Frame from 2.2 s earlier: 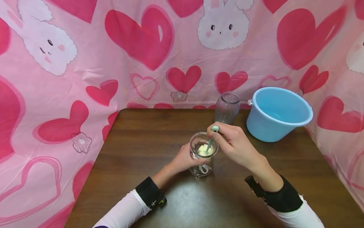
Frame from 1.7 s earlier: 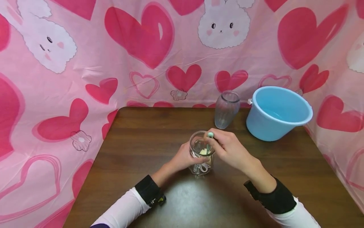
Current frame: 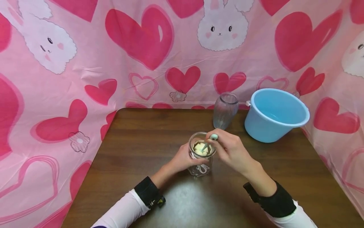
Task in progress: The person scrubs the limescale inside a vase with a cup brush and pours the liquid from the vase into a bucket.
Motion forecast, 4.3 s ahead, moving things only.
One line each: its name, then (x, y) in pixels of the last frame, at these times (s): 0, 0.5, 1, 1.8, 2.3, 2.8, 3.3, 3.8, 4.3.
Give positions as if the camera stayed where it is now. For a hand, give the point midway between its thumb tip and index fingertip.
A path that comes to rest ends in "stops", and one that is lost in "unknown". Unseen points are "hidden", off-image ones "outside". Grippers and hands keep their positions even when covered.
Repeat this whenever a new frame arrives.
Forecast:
green-handled sponge cup brush: (206, 146) (210, 141) (205, 144) (211, 141) (208, 146) (210, 143) (212, 138) (209, 142) (206, 146)
right hand: (205, 143) (211, 137) (204, 138) (213, 134) (210, 139) (211, 132) (211, 126) (204, 133) (199, 141)

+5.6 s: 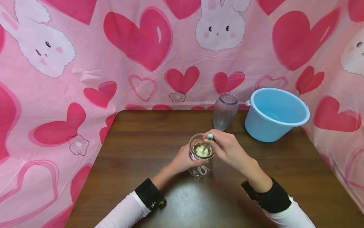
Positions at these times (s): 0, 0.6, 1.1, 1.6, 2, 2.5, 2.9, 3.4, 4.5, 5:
green-handled sponge cup brush: (206, 146) (209, 141) (210, 137) (205, 142) (205, 138) (212, 138) (211, 146) (210, 142) (259, 126) (261, 159)
right hand: (201, 143) (205, 138) (209, 135) (201, 139) (203, 137) (209, 135) (207, 140) (207, 134) (279, 109) (255, 138)

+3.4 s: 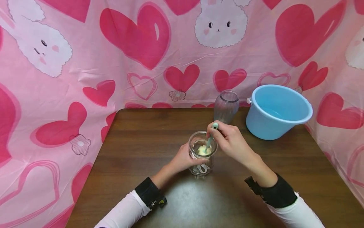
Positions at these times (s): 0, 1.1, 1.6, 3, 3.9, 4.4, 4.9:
clear glass vase with ribbon bow: (201, 158) (202, 156) (202, 155) (202, 155) (201, 157) (201, 158) (232, 151)
green-handled sponge cup brush: (209, 142) (261, 124) (263, 158) (261, 185) (273, 194) stops
left hand: (205, 152) (204, 151) (203, 151) (203, 151) (198, 151) (179, 152) (166, 149)
right hand: (207, 133) (282, 106) (256, 136) (243, 162) (202, 152) (196, 153) (229, 144)

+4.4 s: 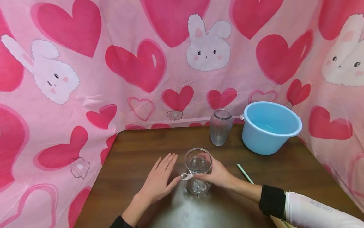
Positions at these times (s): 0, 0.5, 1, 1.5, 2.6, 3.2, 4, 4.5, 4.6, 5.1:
clear glass vase with ribbon bow: (198, 172) (227, 163) (293, 156) (311, 143) (316, 103) (307, 104) (315, 121) (277, 148) (265, 151) (209, 149)
left hand: (177, 168) (165, 165) (165, 166) unknown
right hand: (193, 167) (224, 156) (291, 144) (307, 128) (293, 112) (288, 119) (299, 118) (272, 142) (262, 144) (205, 140)

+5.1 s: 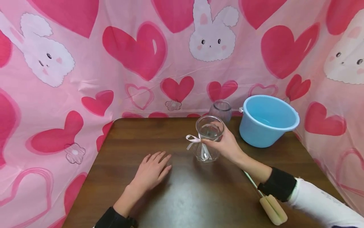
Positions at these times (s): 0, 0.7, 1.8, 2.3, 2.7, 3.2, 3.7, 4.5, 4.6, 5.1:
clear glass vase with ribbon bow: (208, 141) (189, 124) (192, 121) stops
gray ribbed glass vase: (221, 115) (221, 115) (221, 115) (221, 115) (221, 115) (221, 115) (221, 119) (220, 128) (218, 133) (198, 151)
left hand: (168, 164) (168, 166) (170, 156) (173, 157) (175, 158) (202, 133) (217, 111) (220, 119) (218, 124) (198, 143)
right hand: (204, 132) (186, 114) (201, 140) (214, 154) (216, 155) (225, 156) (230, 158) (231, 160) (229, 159) (221, 159)

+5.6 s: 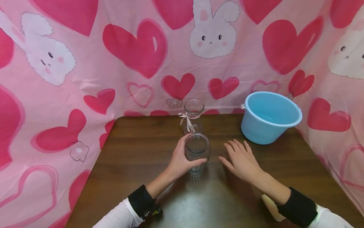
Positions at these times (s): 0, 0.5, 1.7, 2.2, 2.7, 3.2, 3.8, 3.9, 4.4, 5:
green-handled sponge cup brush: (259, 189) (259, 189) (259, 189) (259, 189) (259, 187) (251, 172) (234, 117) (234, 105) (201, 108) (194, 139)
left hand: (197, 147) (196, 147) (178, 137) (165, 141) (165, 143) unknown
right hand: (221, 153) (220, 154) (225, 147) (236, 150) (242, 170) (240, 155) (239, 106) (239, 94) (210, 93) (198, 132)

